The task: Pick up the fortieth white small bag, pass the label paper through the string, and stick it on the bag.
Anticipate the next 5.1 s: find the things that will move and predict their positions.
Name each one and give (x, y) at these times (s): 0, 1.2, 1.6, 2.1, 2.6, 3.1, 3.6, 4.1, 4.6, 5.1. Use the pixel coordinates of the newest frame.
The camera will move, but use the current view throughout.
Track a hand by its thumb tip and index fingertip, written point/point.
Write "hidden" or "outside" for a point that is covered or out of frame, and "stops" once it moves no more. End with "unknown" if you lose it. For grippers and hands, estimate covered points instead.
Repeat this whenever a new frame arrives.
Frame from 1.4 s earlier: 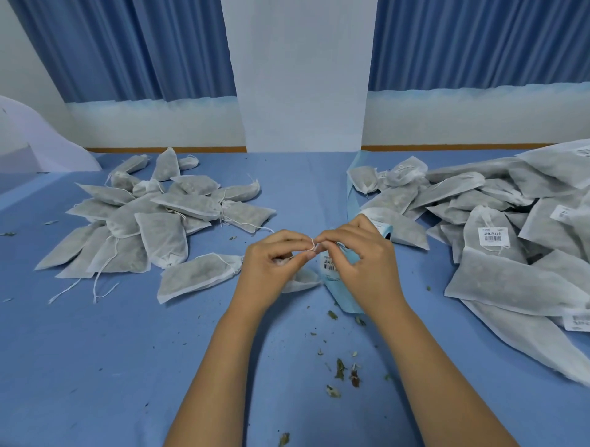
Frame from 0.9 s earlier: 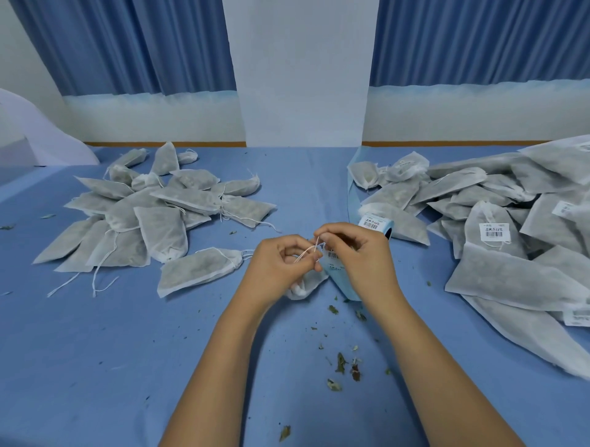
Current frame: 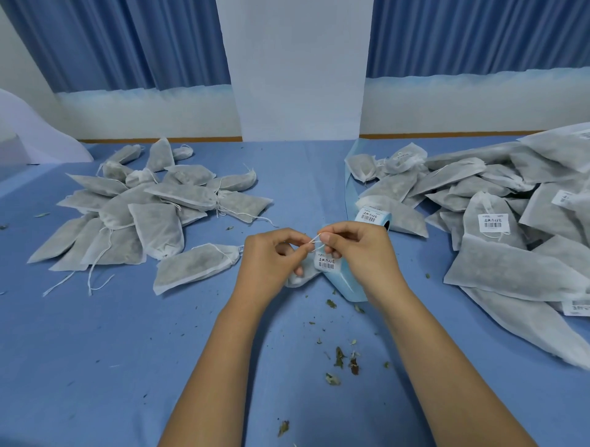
small white drawstring bag: (301, 274) (303, 271) (301, 274) (302, 259) (264, 258) (289, 237) (273, 214) (290, 218) (265, 212) (295, 253)
label roll with blue backing strip: (347, 278) (347, 278) (347, 278) (347, 278) (347, 278) (347, 278) (345, 268) (334, 269) (337, 264) (345, 270)
white barcode label: (326, 263) (326, 263) (326, 263) (326, 263) (327, 252) (328, 244) (328, 237) (314, 238) (296, 228) (314, 245)
white barcode label: hidden hidden (336, 252) (336, 252) hidden hidden hidden hidden (320, 243) hidden
left hand: (311, 245)/(314, 247) (306, 233)/(317, 245) (304, 240)/(314, 240) (310, 266)/(310, 243) (254, 210)/(255, 224) (300, 231)/(300, 210) (284, 232)/(297, 220) (314, 237)/(315, 227) (284, 227)/(293, 225) (305, 234)/(310, 235)
right hand: (323, 234)/(319, 234) (313, 232)/(320, 239) (342, 216)/(339, 219) (374, 198)/(366, 202) (290, 256)/(289, 262) (306, 241)/(306, 244) (333, 243)/(334, 245) (320, 236)/(315, 235) (329, 236)/(326, 235) (314, 233)/(317, 237)

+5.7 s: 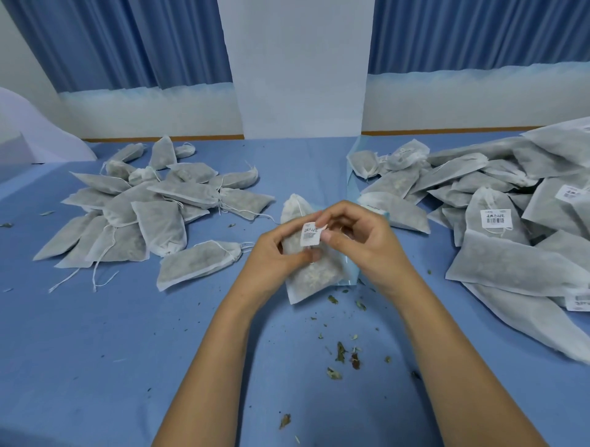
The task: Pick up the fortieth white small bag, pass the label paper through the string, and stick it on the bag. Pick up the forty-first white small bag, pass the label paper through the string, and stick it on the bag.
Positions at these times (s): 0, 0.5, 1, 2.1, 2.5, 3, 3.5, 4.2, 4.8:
small white drawstring bag: (312, 258) (311, 260) (324, 239) (373, 177) stops
small white drawstring bag: (160, 227) (160, 227) (160, 227) (296, 226) (312, 245) (312, 254) (276, 232) (275, 262) (286, 260)
small white drawstring bag: (197, 264) (197, 264) (197, 264) (220, 230) (223, 235) (192, 233) stops
white barcode label: (313, 234) (313, 244) (327, 224) (371, 172) stops
left hand: (324, 254)/(325, 212) (316, 240)/(317, 208) (307, 223)/(281, 180) (309, 220)/(308, 214) (278, 225)/(288, 239) (331, 229)/(326, 215) (285, 222)/(302, 221) (304, 224)/(312, 212) (311, 219)/(317, 217)
right hand: (320, 234)/(316, 228) (327, 242)/(321, 240) (331, 224)/(335, 232) (312, 235)/(302, 204) (332, 215)/(329, 214) (326, 219)/(321, 213) (336, 208)/(331, 212) (316, 232)/(314, 233) (327, 220)/(324, 223)

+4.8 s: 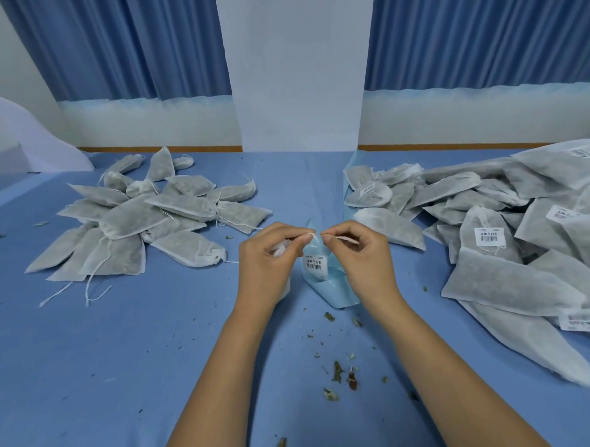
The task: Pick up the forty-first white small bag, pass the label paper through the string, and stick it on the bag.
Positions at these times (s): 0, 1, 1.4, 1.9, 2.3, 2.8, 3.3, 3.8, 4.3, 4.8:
small white drawstring bag: (283, 277) (287, 292) (277, 293) (279, 285) (279, 264) (285, 239) (295, 225) (301, 228) (272, 232) (299, 258)
label roll with blue backing strip: (331, 279) (331, 279) (331, 279) (331, 279) (331, 279) (331, 279) (320, 258) (324, 266) (324, 276) (353, 298)
white barcode label: (315, 265) (315, 265) (315, 265) (315, 265) (316, 258) (317, 248) (317, 238) (317, 245) (288, 235) (310, 250)
left hand: (308, 236)/(315, 235) (306, 238)/(315, 245) (299, 244)/(308, 255) (292, 248)/(277, 261) (266, 224)/(271, 234) (282, 233)/(289, 222) (294, 238)/(304, 228) (313, 247)/(311, 235) (272, 231)/(284, 231) (298, 239)/(304, 239)
right hand: (324, 237)/(321, 240) (317, 235)/(319, 237) (366, 216)/(360, 219) (343, 215)/(342, 219) (285, 272)/(284, 274) (312, 242)/(314, 243) (322, 252)/(324, 253) (322, 248)/(313, 244) (321, 260)/(316, 265) (316, 241)/(322, 223)

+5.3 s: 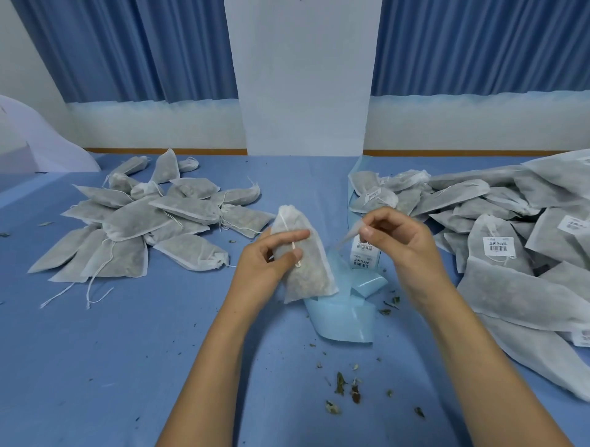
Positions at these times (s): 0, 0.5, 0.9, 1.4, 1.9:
small white drawstring bag: (303, 257) (319, 269) (311, 252) (396, 221) (444, 204)
white barcode label: (350, 234) (312, 258) (310, 248) (400, 215) (459, 192)
left hand: (301, 250)/(310, 232) (326, 277)/(322, 230) (314, 252)/(314, 218) (392, 202)/(380, 185) (444, 206)/(423, 208)
right hand: (355, 230)/(359, 228) (324, 257)/(325, 252) (321, 247)/(334, 234) (411, 199)/(406, 212) (466, 232)/(456, 234)

